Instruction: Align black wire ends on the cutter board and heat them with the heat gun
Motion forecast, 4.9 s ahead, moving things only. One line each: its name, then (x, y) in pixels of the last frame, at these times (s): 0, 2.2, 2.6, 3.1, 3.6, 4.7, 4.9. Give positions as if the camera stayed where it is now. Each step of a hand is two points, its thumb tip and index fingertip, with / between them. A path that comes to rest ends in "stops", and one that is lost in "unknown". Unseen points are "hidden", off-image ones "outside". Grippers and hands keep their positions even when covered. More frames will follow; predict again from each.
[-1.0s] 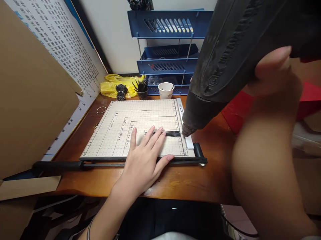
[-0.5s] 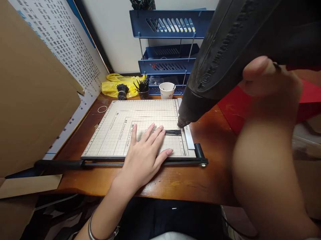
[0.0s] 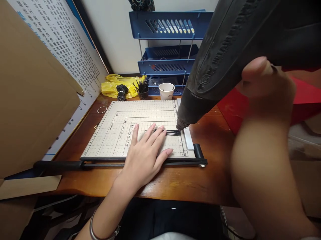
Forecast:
black heat gun: (233, 43) hidden outside (204, 85) (227, 77) (248, 89) (244, 91)
bundle of short black wires: (169, 133) (167, 132) (166, 135) (166, 135) (166, 135) (168, 129) (164, 111)
left hand: (172, 148)/(167, 132) (169, 150)/(165, 141) (170, 150)/(172, 158) unknown

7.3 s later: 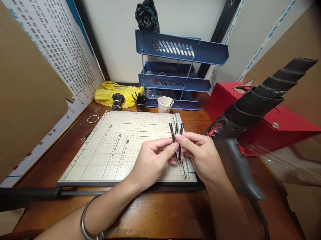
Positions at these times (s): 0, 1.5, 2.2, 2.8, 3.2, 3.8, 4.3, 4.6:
bundle of short black wires: (177, 141) (175, 141) (182, 150) (182, 150) (181, 148) (165, 132) (166, 135) (170, 142)
left hand: (181, 144)/(188, 149) (181, 145)/(186, 150) (187, 155)/(195, 165) (190, 156)/(196, 164) (188, 153)/(193, 158) (174, 136)/(179, 132) (175, 139)/(184, 140) (176, 142)/(185, 158)
right hand: (175, 136)/(174, 146) (172, 141)/(173, 141) (183, 136)/(184, 137) (185, 133)/(185, 138) (188, 131)/(179, 128) (172, 140)/(175, 140) (169, 148)/(168, 165) (170, 152)/(170, 173)

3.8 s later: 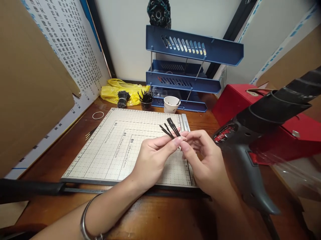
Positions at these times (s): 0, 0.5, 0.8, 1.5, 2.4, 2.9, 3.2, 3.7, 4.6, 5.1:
bundle of short black wires: (175, 133) (178, 137) (182, 145) (196, 162) (195, 162) (195, 166) (196, 167) (195, 168) (192, 164) (193, 171)
left hand: (184, 138)/(189, 135) (185, 143)/(195, 144) (187, 146)/(195, 163) (208, 172)/(195, 192) (201, 159)/(187, 182) (202, 164)/(193, 190) (204, 163)/(197, 193) (204, 165)/(211, 181) (205, 164)/(201, 173) (206, 170)/(204, 181)
right hand: (180, 143)/(182, 143) (178, 151)/(176, 169) (179, 155)/(177, 178) (196, 175)/(187, 197) (192, 170)/(190, 198) (194, 175)/(182, 189) (194, 175)/(181, 188) (193, 174)/(187, 201) (191, 173)/(182, 200) (199, 161)/(196, 163)

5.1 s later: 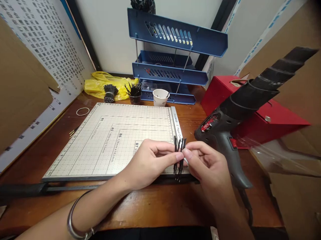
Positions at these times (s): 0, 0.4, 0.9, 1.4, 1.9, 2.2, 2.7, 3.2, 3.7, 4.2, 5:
bundle of short black wires: (179, 159) (180, 157) (180, 158) (180, 157) (180, 156) (180, 155) (181, 148) (183, 148) (183, 150) (173, 142) (186, 165)
single short black wire: hidden hidden hidden hidden hidden hidden hidden hidden (241, 152) (230, 156) (215, 161)
left hand: (190, 156)/(188, 166) (191, 160)/(186, 167) (192, 155)/(185, 164) (191, 160)/(185, 166) (191, 160)/(184, 165) (190, 156)/(183, 165) (179, 152)/(178, 163) (178, 152)/(175, 168) (185, 156)/(187, 156) (181, 139)/(184, 143) (204, 171)/(198, 164)
right hand: (184, 148)/(183, 152) (184, 149)/(181, 151) (183, 146)/(181, 149) (184, 147)/(181, 149) (183, 145)/(180, 147) (186, 144)/(189, 137) (184, 156)/(181, 150) (184, 156)/(181, 153) (230, 152)/(233, 150) (216, 140)/(214, 135) (190, 151)/(185, 154)

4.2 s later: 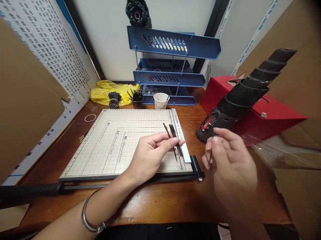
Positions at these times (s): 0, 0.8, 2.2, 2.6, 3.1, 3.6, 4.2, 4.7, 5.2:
bundle of short black wires: (174, 141) (185, 161) (174, 141) (174, 141) (173, 141) (175, 143) (174, 142) stops
single short black wire: (224, 150) (212, 156) (198, 156) (196, 157) (194, 159) (192, 163) (193, 160) (194, 160) (191, 161)
left hand: (180, 138)/(184, 141) (202, 165)/(196, 160) (184, 141)/(186, 147) (180, 138)/(183, 142) (179, 137)/(182, 144) (182, 140)/(183, 144) (183, 140)/(181, 145) (183, 139)/(186, 142) (182, 139)/(186, 143)
right hand: (212, 137)/(211, 133) (188, 148)/(185, 152) (175, 156)/(177, 163) (175, 154)/(172, 161) (171, 162)/(170, 161) (172, 164)/(184, 172) (174, 158)/(173, 168) (175, 157)/(173, 175) (173, 157)/(169, 173)

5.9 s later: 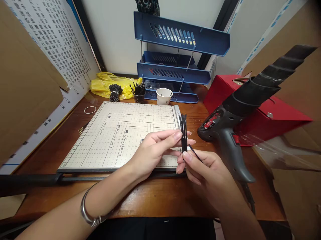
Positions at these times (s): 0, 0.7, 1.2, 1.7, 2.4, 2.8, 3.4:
bundle of short black wires: (184, 135) (182, 136) (178, 136) (179, 137) stops
single short black wire: (197, 156) (198, 157) (196, 158) (195, 159) (194, 159) (193, 159) (192, 162)
left hand: (185, 132)/(190, 136) (185, 133)/(189, 137) (181, 131)/(180, 134) (184, 133)/(185, 137) (178, 129)/(182, 139) (181, 130)/(183, 138) (187, 137)/(186, 142)
right hand: (182, 152)/(174, 169) (181, 152)/(177, 170) (179, 153)/(176, 170) (178, 153)/(176, 172) (177, 155)/(174, 173) (177, 154)/(173, 172) (178, 157)/(173, 176)

